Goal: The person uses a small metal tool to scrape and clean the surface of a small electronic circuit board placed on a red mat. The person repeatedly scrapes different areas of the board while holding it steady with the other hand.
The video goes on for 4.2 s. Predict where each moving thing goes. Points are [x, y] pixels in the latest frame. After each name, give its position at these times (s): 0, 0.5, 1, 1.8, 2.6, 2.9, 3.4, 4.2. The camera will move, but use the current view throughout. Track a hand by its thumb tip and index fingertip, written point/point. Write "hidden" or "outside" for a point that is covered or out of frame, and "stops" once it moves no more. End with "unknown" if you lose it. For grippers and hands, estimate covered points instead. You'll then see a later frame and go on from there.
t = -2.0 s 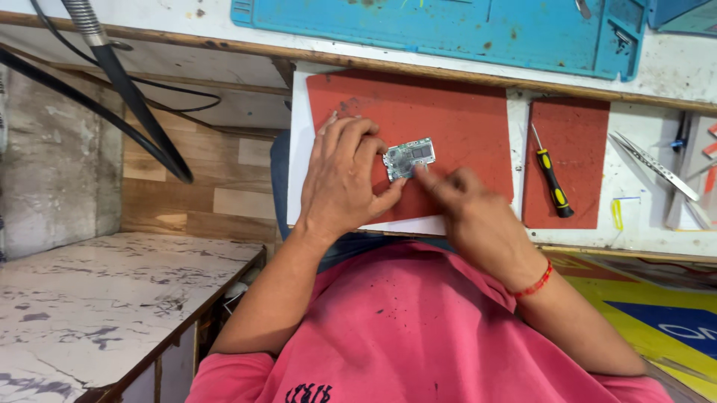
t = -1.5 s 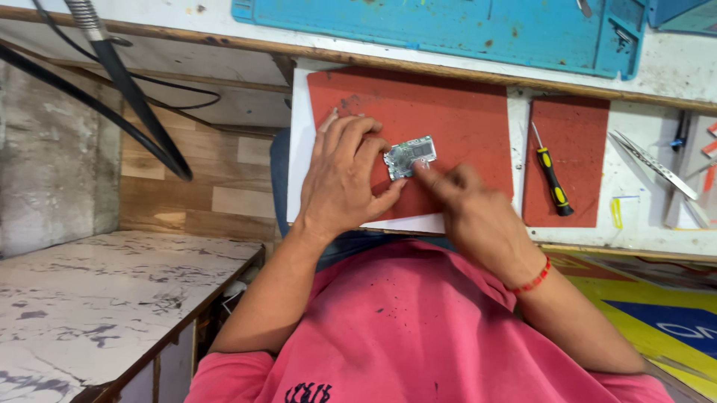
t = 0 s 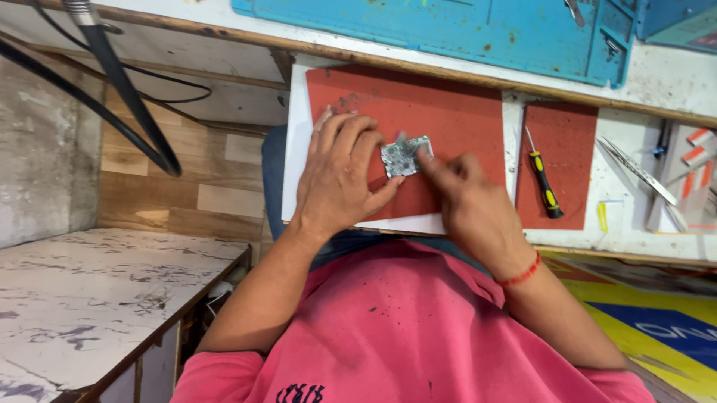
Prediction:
small cleaning brush: [412, 148] [404, 158] [404, 162] [406, 160] [427, 134] [423, 138] [425, 142] [411, 161]
right hand: [452, 192]/[423, 154] [446, 199]/[413, 160] [444, 197]/[412, 166] [454, 202]/[418, 166] [454, 177]/[438, 143] [456, 186]/[435, 149] [461, 194]/[436, 150] [444, 210]/[421, 163]

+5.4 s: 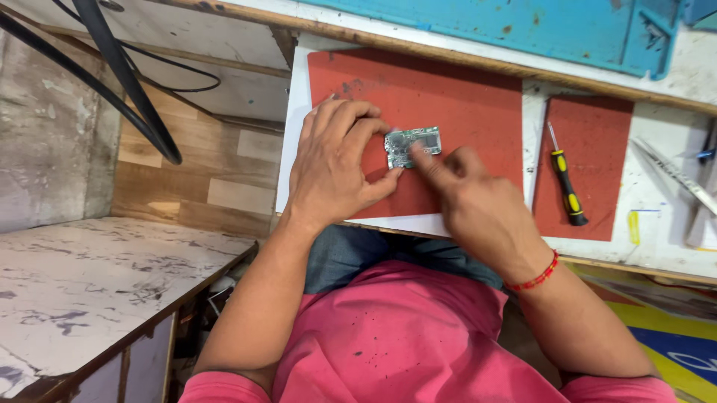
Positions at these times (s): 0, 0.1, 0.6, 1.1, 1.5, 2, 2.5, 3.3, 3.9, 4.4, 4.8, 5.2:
small green circuit board: [412, 147] [413, 142] [408, 149] [399, 147] [394, 151] stops
small cleaning brush: [407, 143] [403, 145] [416, 123] [411, 149] [406, 133] [409, 138] [412, 129] [396, 146] [407, 136] [397, 136] [385, 171] [409, 137]
left hand: [396, 171]/[383, 128] [396, 171]/[382, 128] [395, 176]/[383, 135] [389, 170]/[365, 138] [385, 177]/[364, 139] [384, 175]/[362, 142] [384, 175]/[365, 144] [384, 179]/[364, 141] [384, 180]/[366, 145] [384, 180]/[364, 145] [383, 184]/[360, 146] [387, 182]/[356, 154]
right hand: [453, 188]/[419, 145] [450, 193]/[415, 150] [470, 152]/[431, 124] [467, 176]/[422, 148] [455, 174]/[419, 140] [467, 176]/[425, 139] [462, 171]/[424, 136] [446, 180]/[405, 154] [456, 170]/[422, 138] [447, 173]/[408, 141] [442, 190]/[396, 162] [455, 182]/[418, 145]

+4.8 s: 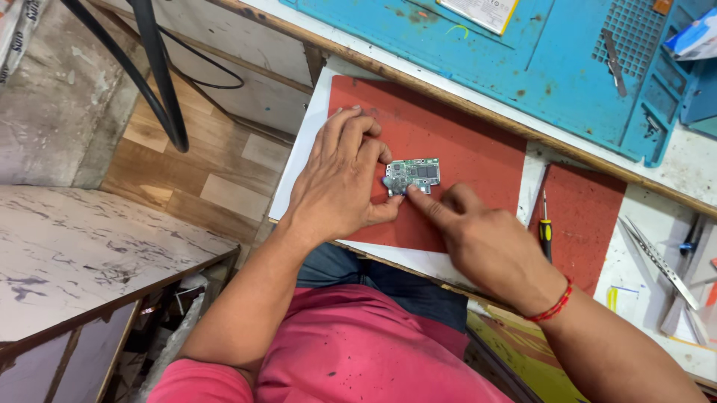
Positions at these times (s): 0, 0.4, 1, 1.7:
small cleaning brush: [400, 187] [431, 158] [396, 183] [416, 174]
right hand: [454, 217]/[413, 180] [468, 212]/[438, 168] [446, 224]/[409, 183] [466, 216]/[427, 176]

